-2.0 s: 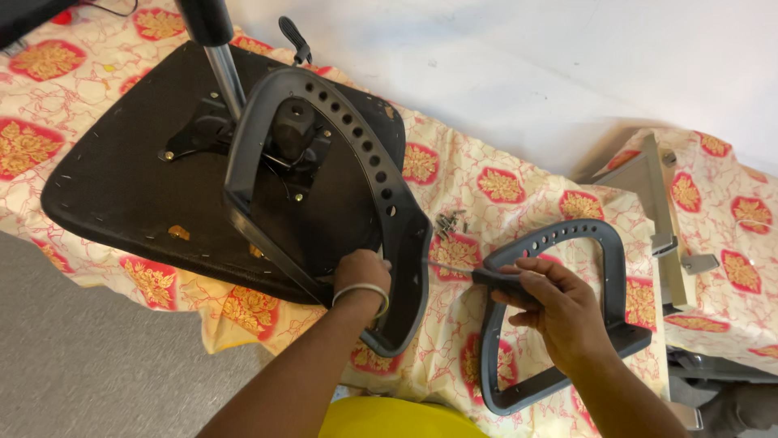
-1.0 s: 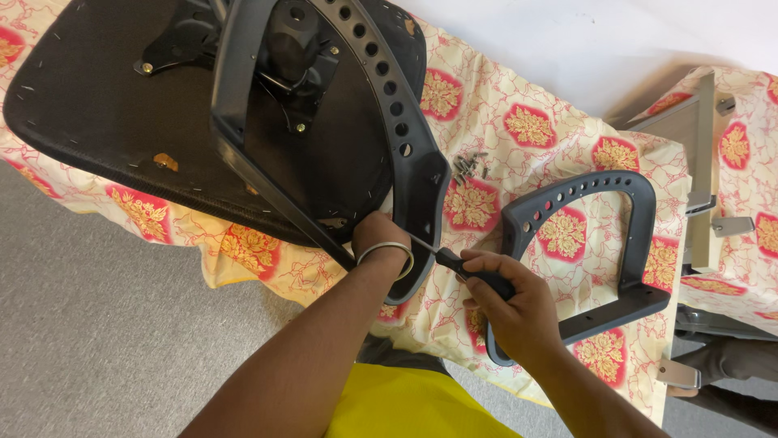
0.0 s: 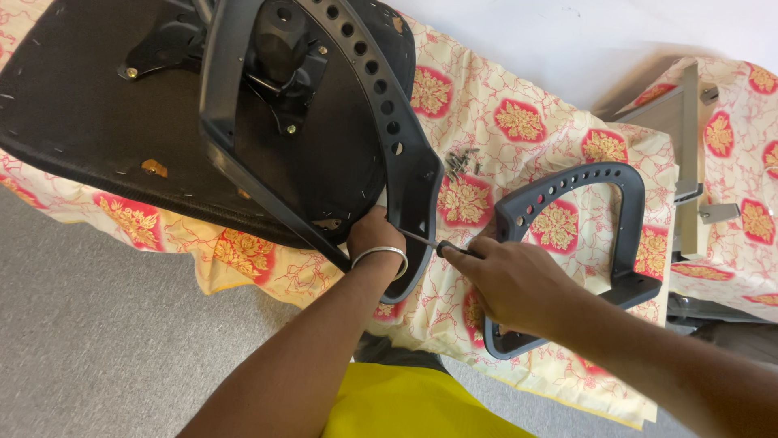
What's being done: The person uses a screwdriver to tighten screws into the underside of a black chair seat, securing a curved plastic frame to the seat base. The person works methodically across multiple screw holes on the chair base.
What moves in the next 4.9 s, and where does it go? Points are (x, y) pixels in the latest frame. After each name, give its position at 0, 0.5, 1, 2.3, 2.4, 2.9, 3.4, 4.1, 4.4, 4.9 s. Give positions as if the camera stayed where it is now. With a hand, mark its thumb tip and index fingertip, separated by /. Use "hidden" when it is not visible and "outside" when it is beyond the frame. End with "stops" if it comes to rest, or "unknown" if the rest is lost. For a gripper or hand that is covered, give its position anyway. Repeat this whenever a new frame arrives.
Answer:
black-handled screwdriver: (447, 251) (441, 252) (437, 246) (443, 249) (444, 249) (445, 243) (439, 261) (436, 265) (430, 259) (433, 242)
left hand: (388, 227)/(390, 221) (388, 228)/(389, 221) (385, 229)/(389, 222) (387, 231)/(390, 222) (387, 231)/(389, 221) (387, 231)/(388, 223) (388, 230)/(384, 213) (387, 218)/(390, 216) (390, 218)/(389, 221) (407, 222)/(396, 222)
right hand: (483, 290)/(443, 245) (471, 290)/(436, 244) (456, 269)/(432, 241) (455, 258)/(439, 243) (458, 255)/(441, 245) (462, 232)/(449, 239) (452, 271)/(442, 251) (440, 291)/(442, 255) (442, 299)/(433, 248) (450, 297)/(438, 238)

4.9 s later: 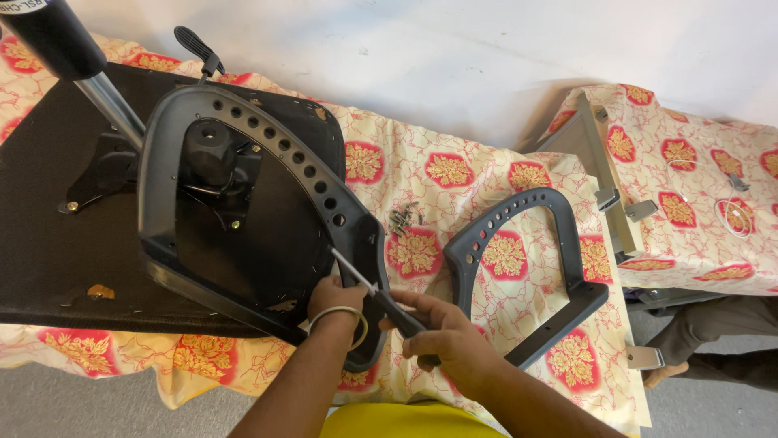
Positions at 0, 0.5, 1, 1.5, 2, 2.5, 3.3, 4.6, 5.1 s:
black-handled screwdriver: (384, 302) (356, 272) (307, 285) (331, 269) (330, 268) (312, 268) (287, 261) (296, 225) (305, 217)
curved black plastic armrest frame: (299, 158) (294, 159) (282, 163) (294, 165) (298, 160) (297, 158) (291, 158) (298, 160) (285, 144)
small metal screw: hidden hidden hidden hidden hidden (394, 220) (360, 199) (328, 230) (328, 224)
left hand: (364, 286)/(354, 289) (353, 245)/(368, 257) (322, 268)/(323, 277) (350, 259)/(348, 266) (352, 259)/(348, 264) (335, 260)/(328, 265) (302, 250)/(307, 252) (311, 228)/(303, 215) (318, 224)/(295, 202)
right hand: (410, 350)/(389, 296) (379, 316)/(370, 277) (384, 231)/(383, 222) (387, 241)/(384, 242) (390, 240)/(388, 241) (396, 236)/(398, 234) (362, 201)/(360, 193) (336, 230)/(332, 223) (337, 226)/(329, 221)

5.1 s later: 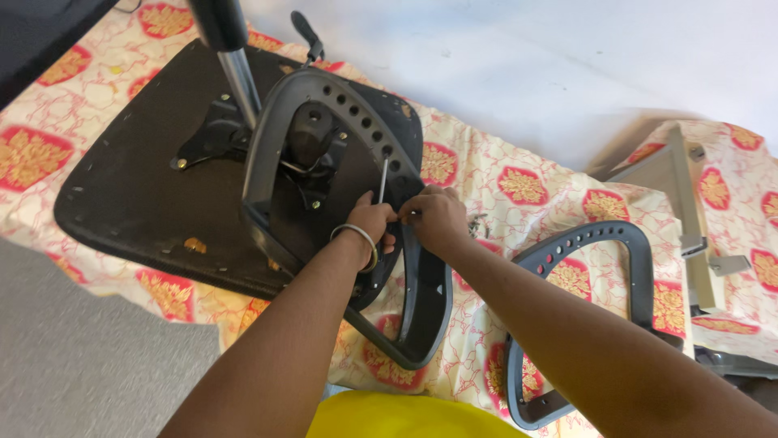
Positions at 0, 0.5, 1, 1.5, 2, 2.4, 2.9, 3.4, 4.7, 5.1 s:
black-handled screwdriver: (381, 207) (384, 209) (383, 209) (384, 208) (380, 209) (364, 212) (434, 237) (438, 262) (431, 261) (432, 260)
curved black plastic armrest frame: (377, 136) (377, 138) (377, 137) (377, 139) (377, 136) (386, 146) (378, 146) (374, 149) (378, 153) (389, 165)
left hand: (393, 214)/(373, 192) (395, 215)/(379, 193) (395, 214)/(380, 195) (395, 213)/(383, 196) (394, 210)/(395, 201) (376, 201)/(379, 205) (382, 200)/(381, 206) (390, 210)/(383, 208) (394, 210)/(388, 210) (398, 209)/(389, 209)
right hand: (410, 219)/(404, 213) (410, 214)/(408, 209) (409, 214)/(408, 209) (409, 218)/(411, 213) (409, 216)/(409, 212) (413, 212)/(419, 190) (438, 278)/(432, 237) (442, 296)/(441, 253) (433, 292)/(436, 250) (431, 292)/(435, 249)

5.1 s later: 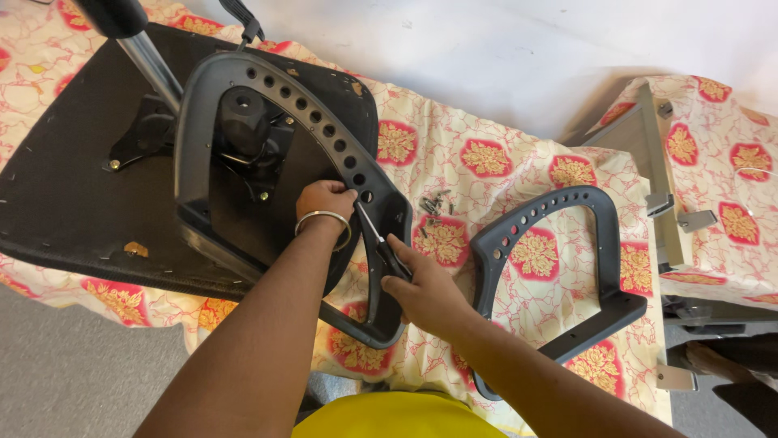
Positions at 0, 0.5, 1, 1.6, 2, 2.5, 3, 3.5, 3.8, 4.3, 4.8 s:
black-handled screwdriver: (385, 248) (392, 240) (399, 227) (399, 217) (397, 213) (398, 219) (396, 210) stops
curved black plastic armrest frame: (339, 146) (341, 144) (330, 132) (328, 130) (328, 130) (328, 130) (326, 129) (329, 129) stops
left hand: (354, 193)/(345, 193) (354, 192)/(345, 192) (353, 195)/(345, 187) (350, 196)/(346, 191) (350, 195)/(347, 190) (349, 196)/(346, 189) (347, 195)/(345, 189) (350, 194)/(345, 188) (352, 192)/(346, 186) (352, 193)/(349, 190) (345, 180)/(350, 179)
right hand: (385, 283)/(389, 235) (395, 269)/(396, 231) (415, 224)/(404, 222) (413, 219)/(408, 207) (410, 220)/(404, 197) (409, 236)/(389, 219) (412, 228)/(405, 193) (397, 234)/(417, 204) (399, 232)/(425, 216) (395, 229)/(403, 205) (401, 226)/(426, 191)

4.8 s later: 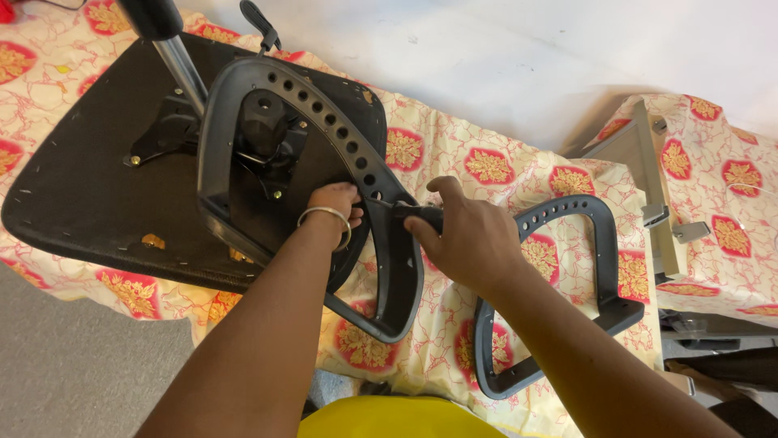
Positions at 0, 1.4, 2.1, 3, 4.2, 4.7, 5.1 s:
black-handled screwdriver: (405, 212) (385, 195) (388, 198) (403, 192) (396, 181) (399, 183) (398, 198)
right hand: (413, 223)/(436, 193) (390, 215)/(401, 172) (402, 218)/(396, 182) (413, 204)/(436, 175) (407, 191)/(420, 158) (407, 193)/(428, 160) (407, 210)/(420, 176)

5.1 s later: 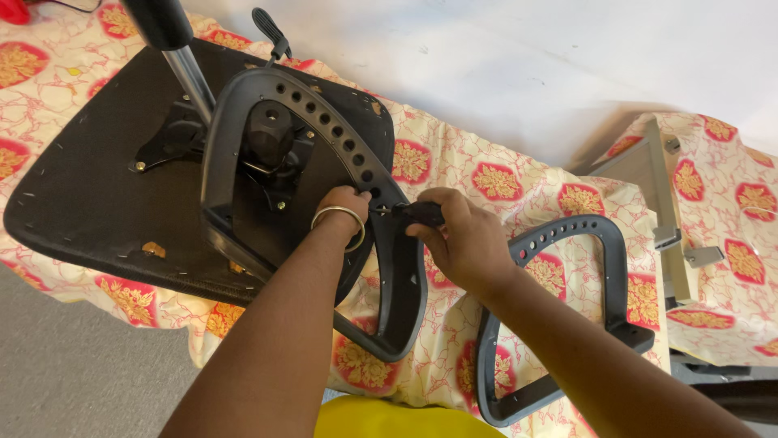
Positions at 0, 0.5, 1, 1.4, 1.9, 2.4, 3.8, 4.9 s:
black-handled screwdriver: (406, 212) (403, 212) (388, 204) (372, 209) (375, 209) (383, 204) (385, 184) (364, 196)
right hand: (415, 224)/(428, 191) (402, 228)/(422, 199) (390, 214)/(414, 180) (391, 221)/(385, 190) (393, 232)/(387, 203) (391, 215)/(400, 186) (362, 198)/(396, 160) (381, 204)/(357, 178)

